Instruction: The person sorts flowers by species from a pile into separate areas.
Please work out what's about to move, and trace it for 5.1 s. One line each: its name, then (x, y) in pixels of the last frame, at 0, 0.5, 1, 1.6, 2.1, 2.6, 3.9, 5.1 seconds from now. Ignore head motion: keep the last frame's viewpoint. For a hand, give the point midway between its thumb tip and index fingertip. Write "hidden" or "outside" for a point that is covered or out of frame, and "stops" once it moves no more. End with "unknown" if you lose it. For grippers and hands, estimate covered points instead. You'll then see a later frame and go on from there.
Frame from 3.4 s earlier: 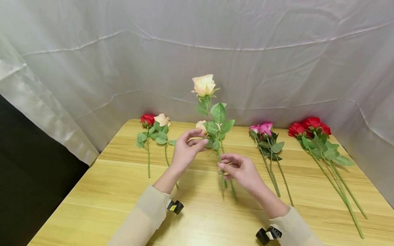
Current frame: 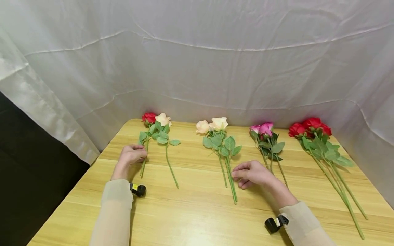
red rose: (148, 137) (150, 130) (163, 116) (197, 121) (210, 123) (211, 123) (264, 118) (309, 151)
left hand: (147, 151) (149, 142) (166, 133) (199, 142) (212, 148) (213, 148) (168, 135) (165, 147)
right hand: (233, 173) (239, 159) (238, 145) (221, 157) (212, 168) unknown

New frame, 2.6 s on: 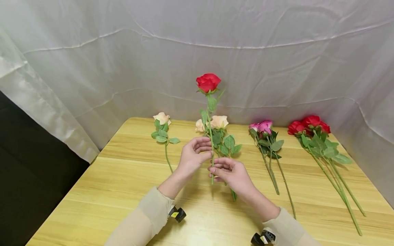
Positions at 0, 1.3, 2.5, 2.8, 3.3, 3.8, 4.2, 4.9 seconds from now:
red rose: (210, 121) (263, 116) (307, 149) (302, 152) stops
left hand: (213, 146) (167, 134) (165, 145) (166, 146) (165, 147) (165, 146) (163, 145) (166, 142)

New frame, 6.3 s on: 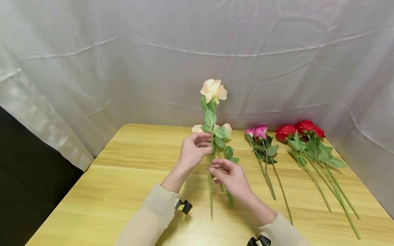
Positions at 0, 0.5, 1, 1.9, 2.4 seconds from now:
peach rose: (212, 131) (212, 133) (219, 139) (220, 150) (220, 151)
left hand: (213, 142) (214, 143) (221, 149) (221, 157) (221, 158)
right hand: (212, 166) (214, 165) (222, 169) (220, 176) (222, 177)

